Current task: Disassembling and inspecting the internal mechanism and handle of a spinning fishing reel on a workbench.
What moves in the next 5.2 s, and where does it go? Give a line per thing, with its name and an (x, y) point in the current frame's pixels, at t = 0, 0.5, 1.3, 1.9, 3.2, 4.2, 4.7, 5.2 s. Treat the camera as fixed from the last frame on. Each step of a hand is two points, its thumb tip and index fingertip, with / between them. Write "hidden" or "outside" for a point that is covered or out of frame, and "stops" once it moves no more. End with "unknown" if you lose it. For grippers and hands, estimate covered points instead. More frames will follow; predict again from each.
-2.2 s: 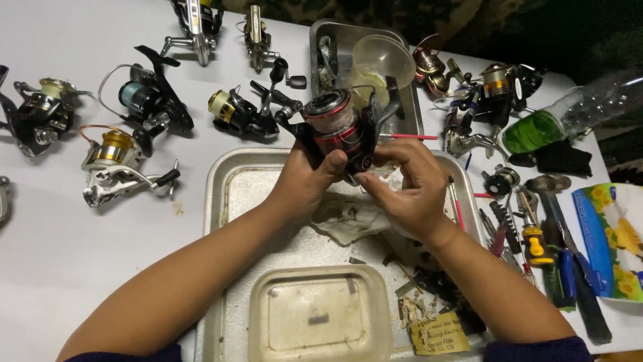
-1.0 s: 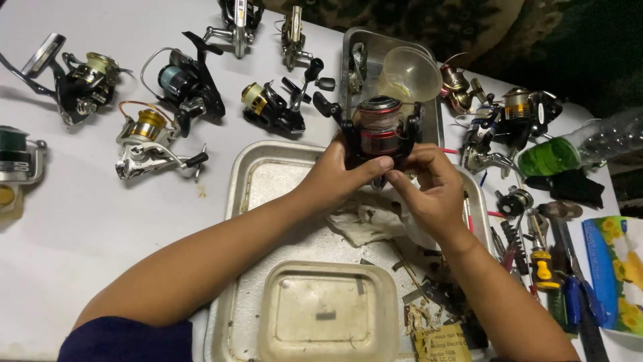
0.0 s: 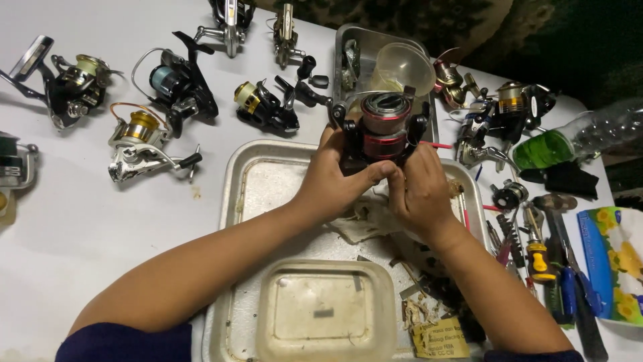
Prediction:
black and red spinning reel: (383, 136) (382, 139) (381, 135) (374, 134) (337, 140) (331, 128) (338, 123) (348, 134)
reel crank handle with black knob: hidden hidden hidden (431, 150) (412, 130) (392, 144) (380, 185) (380, 207)
left hand: (389, 165)/(366, 138) (394, 170)/(374, 143) (386, 166)/(371, 128) (357, 136)/(374, 115) (354, 123)/(346, 134) (333, 104)/(351, 110) (357, 108)/(360, 122) (356, 118)/(366, 122)
right hand: (389, 168)/(395, 167) (390, 175)/(389, 167) (396, 172)/(395, 165) (438, 128)/(426, 142) (432, 92)/(398, 117) (405, 113)/(379, 136) (387, 211)/(387, 197) (393, 247)/(390, 235)

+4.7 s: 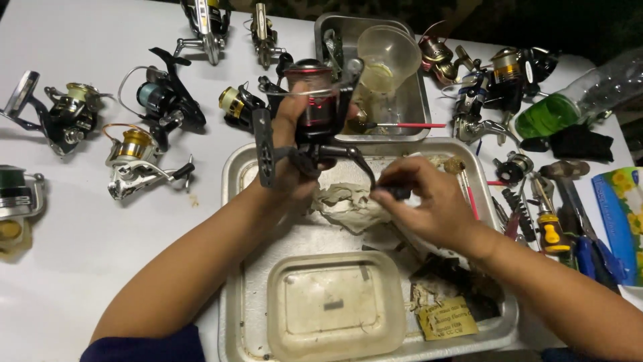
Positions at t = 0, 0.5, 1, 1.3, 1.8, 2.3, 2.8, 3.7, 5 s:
black and red spinning reel: (314, 114) (329, 124) (331, 125) (339, 130) (342, 135) (325, 120) (340, 131) (335, 124) (333, 130)
reel crank handle with black knob: (367, 171) (367, 193) (372, 192) (383, 170) (392, 161) (370, 185) (380, 201) (384, 179) (369, 180)
left hand: (329, 96)/(338, 109) (332, 107)/(348, 109) (337, 97)/(346, 118) (336, 104)/(364, 121) (342, 107)/(356, 124) (318, 108)/(353, 107) (353, 127)/(357, 118) (340, 116)/(338, 112) (343, 128)/(355, 112)
right hand: (376, 196)/(375, 182) (383, 231)/(380, 220) (389, 217)/(388, 199) (401, 184)/(401, 160) (417, 152)/(414, 127) (382, 213)/(386, 184) (397, 224)/(397, 200) (405, 214)/(403, 189) (381, 186)/(377, 174)

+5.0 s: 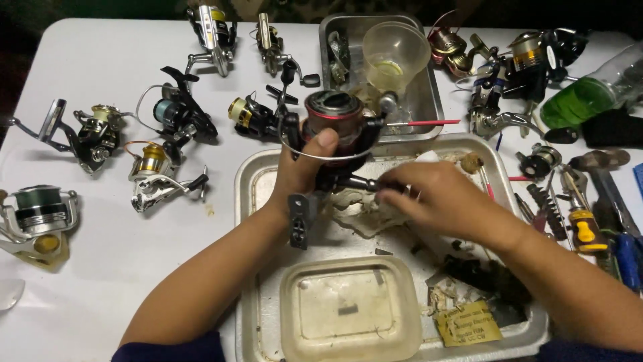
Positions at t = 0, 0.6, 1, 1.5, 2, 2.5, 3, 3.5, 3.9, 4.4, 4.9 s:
black and red spinning reel: (331, 139) (322, 133) (345, 155) (350, 148) (359, 151) (353, 145) (343, 139) (349, 145) stops
reel crank handle with black knob: (375, 185) (368, 198) (395, 173) (397, 170) (408, 188) (381, 231) (379, 203) (402, 179) (402, 188) (377, 227) (394, 175)
left hand: (339, 137)/(354, 119) (334, 131)/(340, 121) (360, 155)/(359, 138) (352, 139)/(357, 129) (370, 142)/(362, 145) (362, 139)/(356, 147) (349, 126)/(345, 134) (352, 131)/(346, 138) (358, 127)/(351, 133) (355, 128)/(350, 140) (349, 134)/(347, 138)
right hand: (387, 191)/(384, 179) (378, 218)/(374, 210) (409, 161)/(408, 149) (415, 169)/(411, 158) (423, 195)/(417, 191) (399, 252)/(393, 242) (390, 233)/(387, 223) (416, 192)/(413, 184) (422, 198)/(414, 189) (391, 253)/(384, 240) (405, 205)/(399, 197)

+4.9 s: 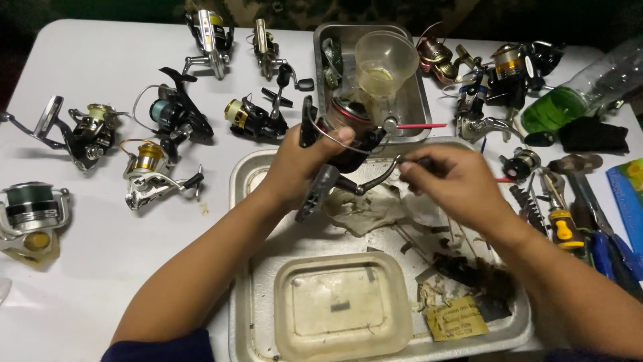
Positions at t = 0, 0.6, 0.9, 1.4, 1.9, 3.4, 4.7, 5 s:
black and red spinning reel: (344, 142) (338, 131) (320, 122) (327, 131) (327, 133) (348, 296) (350, 274) (347, 283)
reel crank handle with black knob: (387, 174) (386, 204) (440, 201) (493, 198) (487, 197) (493, 187) (468, 185) (447, 163)
left hand: (345, 134)/(343, 139) (343, 126)/(316, 121) (332, 116)/(327, 132) (326, 113)/(337, 131) (322, 114)/(338, 120) (377, 326)/(366, 280) (354, 276)/(353, 249) (426, 192)/(433, 161)
right hand: (397, 203)/(391, 195) (418, 236)/(409, 223) (481, 206)/(469, 196) (543, 194)/(530, 197) (537, 192)/(523, 191) (537, 190)/(531, 185) (512, 178)/(502, 178) (467, 158)/(466, 161)

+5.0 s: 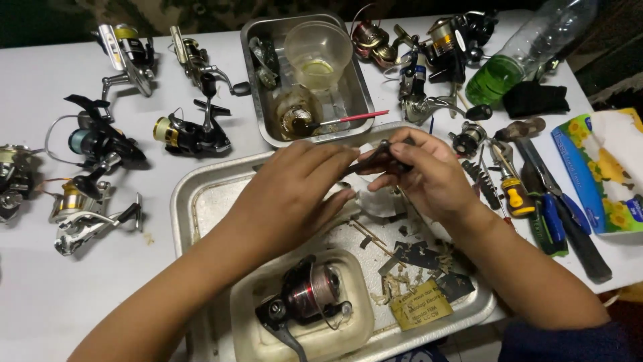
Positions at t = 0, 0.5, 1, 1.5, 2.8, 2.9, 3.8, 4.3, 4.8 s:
reel crank handle with black knob: (372, 160) (340, 163) (310, 155) (311, 159) (320, 174) (319, 174) (328, 171) (323, 163) (321, 162)
left hand: (350, 195)/(353, 162) (331, 167)/(339, 156) (313, 160)/(320, 150) (315, 164)/(317, 153) (325, 180)/(328, 171) (324, 180)/(327, 171) (331, 180)/(331, 172) (328, 172)/(329, 162) (328, 167)/(328, 154)
right hand: (395, 150)/(394, 153) (352, 170)/(343, 165) (351, 174)/(350, 174) (391, 153)/(373, 121) (404, 202)/(411, 194) (389, 204)/(391, 180) (343, 183)/(342, 174) (358, 169)/(357, 163) (362, 169)/(362, 144)

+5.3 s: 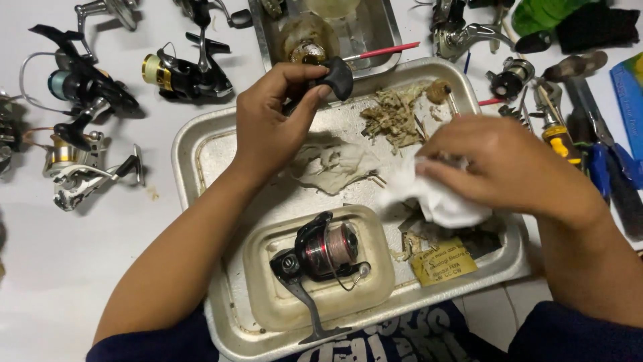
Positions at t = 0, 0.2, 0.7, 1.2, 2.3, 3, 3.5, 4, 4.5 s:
reel crank handle with black knob: (316, 81) (322, 89) (319, 87) (320, 85) (333, 110) (347, 116) (338, 104) (345, 112) (344, 110)
crumpled white tissue: (437, 196) (425, 230) stops
brown grease-stained tissue scrap: (392, 116) (392, 116) (377, 117) (391, 118) (363, 112) (380, 118) (385, 111) (385, 121) (387, 132)
left hand: (325, 90)/(322, 74) (334, 97)/(332, 79) (332, 92)/(331, 77) (330, 89)/(327, 74) (346, 111)/(351, 96) (358, 121)/(361, 106) (345, 108)/(345, 90) (353, 114)/(356, 99) (350, 111)/(353, 96)
right hand: (422, 152)/(417, 147) (391, 165)/(381, 153) (389, 126)/(386, 106) (416, 101)/(418, 95) (363, 105)/(355, 75) (381, 74)/(361, 110) (385, 93)/(378, 67) (371, 104)/(365, 84) (383, 92)/(370, 88)

